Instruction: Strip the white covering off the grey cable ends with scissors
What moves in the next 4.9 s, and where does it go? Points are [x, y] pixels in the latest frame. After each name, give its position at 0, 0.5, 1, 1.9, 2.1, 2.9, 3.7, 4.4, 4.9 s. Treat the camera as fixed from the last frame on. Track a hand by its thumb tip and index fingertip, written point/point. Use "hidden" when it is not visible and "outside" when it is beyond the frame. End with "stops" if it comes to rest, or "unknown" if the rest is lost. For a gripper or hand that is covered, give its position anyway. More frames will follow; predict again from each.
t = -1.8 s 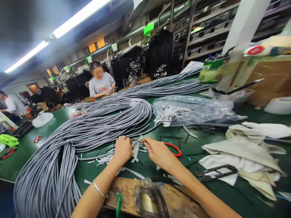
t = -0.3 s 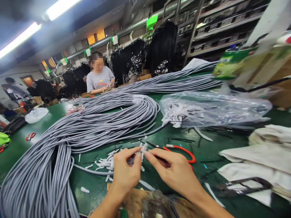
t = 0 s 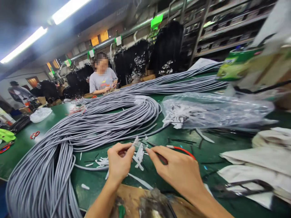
grey cable with white-wrapped end: [132, 146] [135, 151] [136, 155] [133, 149] [135, 149] [132, 148] [138, 158] stops
left hand: [134, 146]/[137, 145] [138, 150]/[140, 149] [140, 154]/[144, 155] [134, 146]/[142, 151] [136, 148]/[143, 151] [129, 146]/[137, 148] [141, 156]/[145, 155] [138, 153]/[147, 163] [142, 155]/[147, 165]
right hand: [149, 147]/[149, 155] [148, 149]/[148, 157] [142, 150]/[146, 165] [143, 149]/[144, 161] [140, 149]/[145, 162] [144, 151]/[145, 156] [150, 150]/[146, 155] [149, 152]/[145, 152] [140, 154]/[145, 155]

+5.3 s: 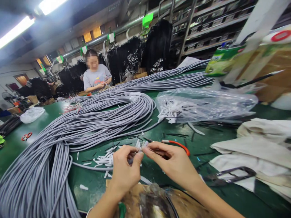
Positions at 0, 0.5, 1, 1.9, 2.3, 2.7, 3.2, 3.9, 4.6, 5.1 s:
left hand: [140, 152]/[142, 155] [139, 153]/[143, 157] [137, 154]/[141, 159] [143, 155]/[147, 162] [137, 150]/[142, 144] [137, 151]/[142, 147] [133, 149]/[137, 147] [138, 153]/[142, 153] stops
right hand: [142, 148]/[142, 153] [148, 149]/[147, 156] [148, 150]/[146, 156] [143, 146]/[146, 155] [152, 138]/[147, 137] [146, 144]/[144, 147] [143, 152]/[145, 160] [142, 146]/[140, 151] [145, 144]/[148, 159] [147, 144]/[146, 148]

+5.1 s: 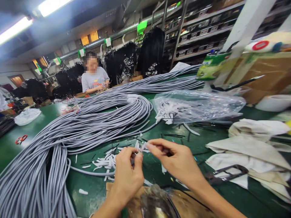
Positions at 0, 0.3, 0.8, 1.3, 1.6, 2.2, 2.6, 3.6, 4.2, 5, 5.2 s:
grey cable with white-wrapped end: [137, 153] [137, 153] [137, 154] [138, 153] [136, 153] [136, 150] [144, 156] [134, 157] [137, 153] [137, 151] [135, 150]
left hand: [138, 153]/[143, 156] [139, 153]/[144, 156] [139, 154]/[144, 157] [138, 152]/[144, 164] [137, 152]/[141, 168] [139, 150]/[142, 157] [154, 158]/[145, 170] [133, 142]/[135, 148] [138, 153]/[140, 155] [139, 151]/[143, 147] [135, 151]/[140, 143]
right hand: [148, 144]/[146, 149] [143, 148]/[143, 158] [148, 148]/[145, 156] [151, 144]/[148, 150] [144, 148]/[143, 151] [147, 142]/[143, 142] [145, 151]/[142, 153] [145, 142]/[141, 142] [141, 146]/[146, 158] [147, 142]/[149, 148] [149, 143]/[153, 143]

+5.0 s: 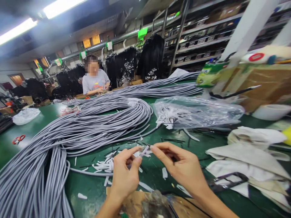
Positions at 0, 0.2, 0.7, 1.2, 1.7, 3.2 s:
grey cable with white-wrapped end: [139, 155] [137, 154] [138, 154] [139, 157] [134, 158] [137, 162]
left hand: [140, 155]/[145, 151] [136, 155]/[141, 147] [137, 156]/[141, 149] [140, 159]/[146, 154] [137, 156]/[140, 158] [141, 159]/[144, 162]
right hand: [149, 146]/[150, 152] [151, 147]/[155, 147] [149, 148]/[152, 156] [142, 151]/[149, 160] [145, 152]/[148, 149] [145, 157]/[143, 161]

